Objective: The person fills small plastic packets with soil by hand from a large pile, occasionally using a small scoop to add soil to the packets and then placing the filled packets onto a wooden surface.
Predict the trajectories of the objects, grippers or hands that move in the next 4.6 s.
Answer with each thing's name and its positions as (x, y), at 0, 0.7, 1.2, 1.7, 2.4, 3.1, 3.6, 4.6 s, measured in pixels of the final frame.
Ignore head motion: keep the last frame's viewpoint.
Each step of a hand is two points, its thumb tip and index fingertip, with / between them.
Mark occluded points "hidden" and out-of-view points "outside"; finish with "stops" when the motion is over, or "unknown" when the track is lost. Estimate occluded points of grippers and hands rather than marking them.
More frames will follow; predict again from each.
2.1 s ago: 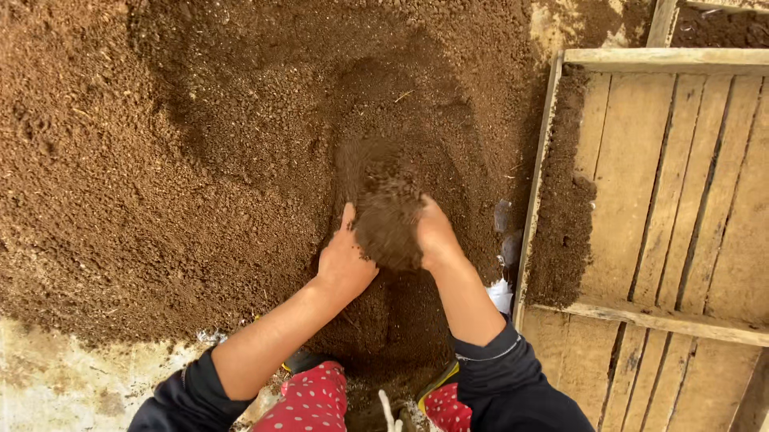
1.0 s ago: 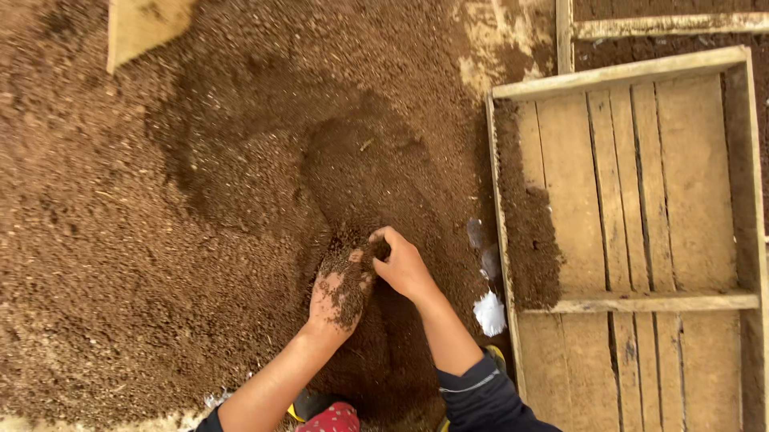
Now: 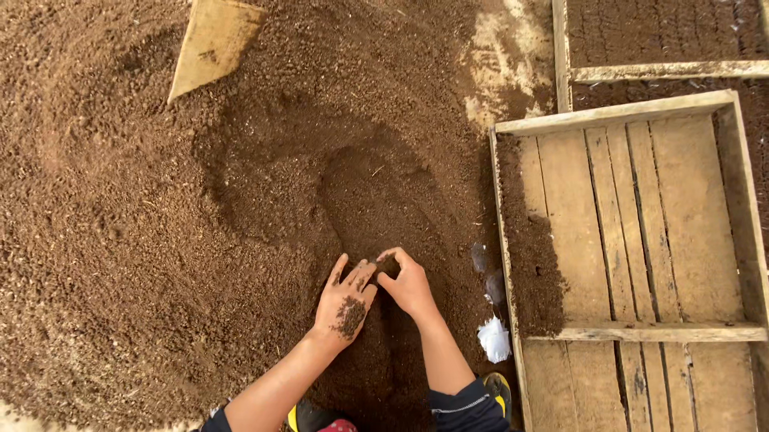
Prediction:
small clear plastic packet: (373, 269) (370, 265) (371, 263) (369, 269) (368, 279) (568, 224) hidden hidden
small clear plastic packet: (478, 257) (478, 257) (478, 257) (478, 257) (478, 257) (478, 257) (478, 257) (420, 301)
left hand: (372, 286)/(374, 267) (369, 283)/(375, 272) (370, 286)/(376, 264) (365, 282)/(360, 252) (353, 267)/(355, 243) (403, 303)/(414, 299) (412, 302)/(418, 304) (406, 298)/(397, 314)
right hand: (383, 279)/(379, 264) (408, 280)/(394, 269) (409, 253)/(411, 238) (379, 268)/(373, 254) (371, 294)/(375, 275) (569, 227)/(560, 221) (535, 218)/(526, 196) (430, 295)/(419, 282)

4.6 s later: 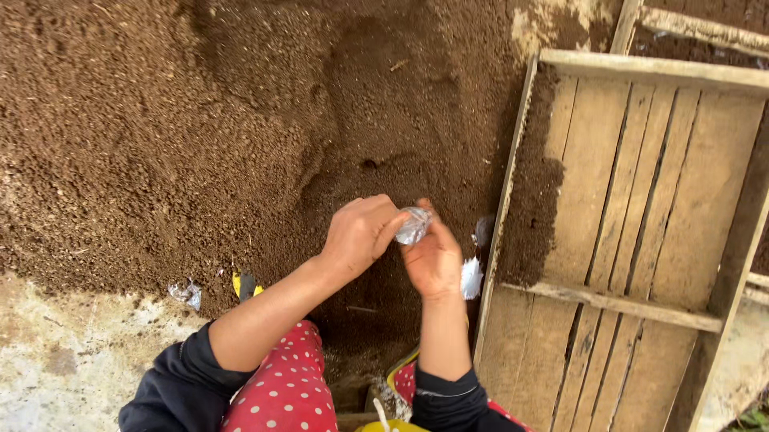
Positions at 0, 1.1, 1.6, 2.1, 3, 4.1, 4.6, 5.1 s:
small clear plastic packet: (412, 226) (348, 184) hidden hidden (372, 188) (368, 194) (376, 198) (486, 193)
left hand: (411, 211)/(396, 226) (358, 190)/(352, 199) (355, 201)/(354, 202) (336, 141)/(349, 139) (375, 186)/(379, 174) (363, 176)/(366, 171) (386, 142)/(401, 158) (417, 156)/(410, 155)
right hand: (432, 216)/(422, 202) (472, 149)/(469, 136) (427, 78)/(406, 77) (380, 132)/(368, 111) (388, 173)/(391, 154) (398, 159)/(385, 154) (393, 187)/(393, 170) (510, 181)/(504, 169)

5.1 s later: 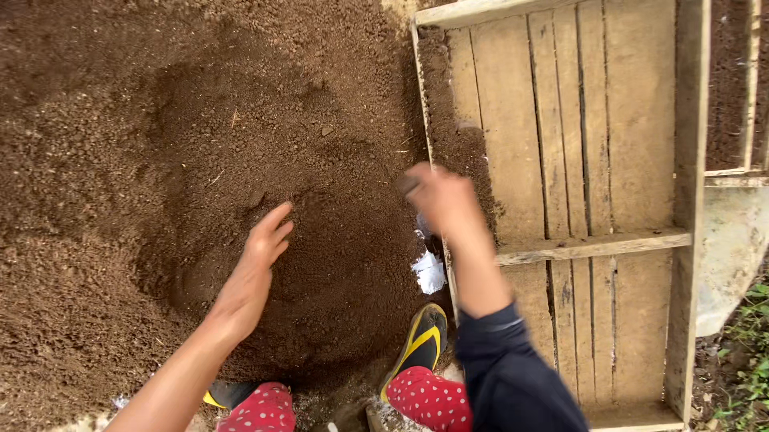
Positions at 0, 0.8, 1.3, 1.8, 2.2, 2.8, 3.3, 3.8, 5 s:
small clear plastic packet: hidden hidden hidden (302, 302) (326, 284) (301, 278) (312, 330) hidden hidden
thin stack of clear plastic packets: (423, 224) (383, 247) (347, 267) (304, 303) (333, 286) (370, 250) (383, 255) stops
left hand: (264, 227)/(285, 204) (141, 353)/(210, 313) (299, 355)/(297, 290) (287, 289)/(282, 300) (308, 285)/(302, 262) (281, 267)/(297, 258) (286, 321)/(291, 320) (243, 258)/(245, 268) (266, 241)/(270, 248)
right hand: (412, 187)/(404, 173) (422, 223)/(426, 197) (357, 280)/(364, 241) (304, 294)/(310, 286) (332, 282)/(341, 283) (357, 256)/(358, 237) (321, 260)/(323, 257) (301, 183)/(298, 165) (256, 234)/(231, 218)

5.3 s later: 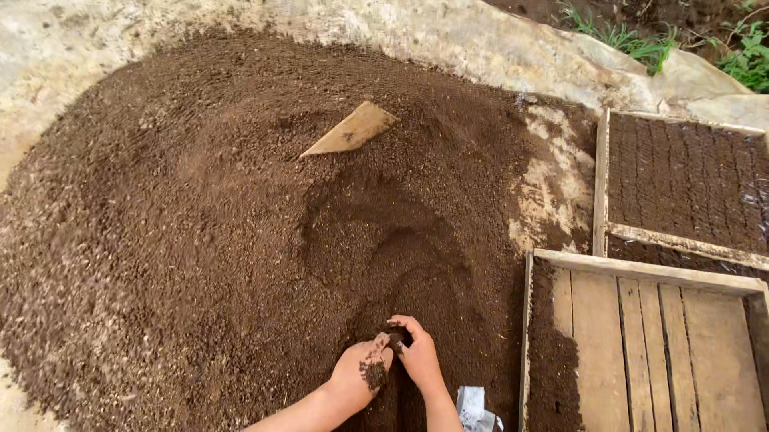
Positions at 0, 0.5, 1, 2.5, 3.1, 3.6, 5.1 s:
left hand: (384, 361)/(383, 363) (376, 350)/(386, 339) (395, 357)/(395, 334) (386, 341)/(394, 319) (391, 350)/(399, 335) (398, 356)/(398, 341) (403, 354)/(414, 332)
right hand: (393, 341)/(389, 323) (386, 276)/(376, 272) (431, 336)/(420, 329) unknown

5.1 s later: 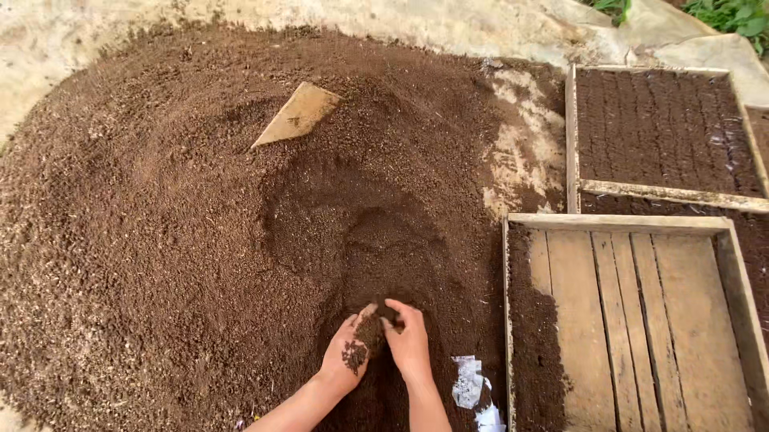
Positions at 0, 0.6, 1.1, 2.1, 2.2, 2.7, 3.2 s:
small clear plastic packet: (375, 326) (385, 314) hidden hidden hidden hidden hidden
small clear plastic packet: (466, 366) (466, 366) (466, 366) (461, 369) (450, 359) (411, 381) (394, 339)
left hand: (379, 329)/(387, 306) (378, 291)/(383, 306) (403, 327)/(412, 317) (396, 373)/(408, 366) (414, 383)/(424, 365) (393, 350)/(391, 357) (387, 330)/(387, 330)
right hand: (386, 317)/(386, 304) (395, 320)/(386, 313) (498, 357)/(492, 336) (466, 361)/(464, 354) (457, 361)/(456, 359) (415, 376)/(422, 360) (387, 342)/(388, 337)

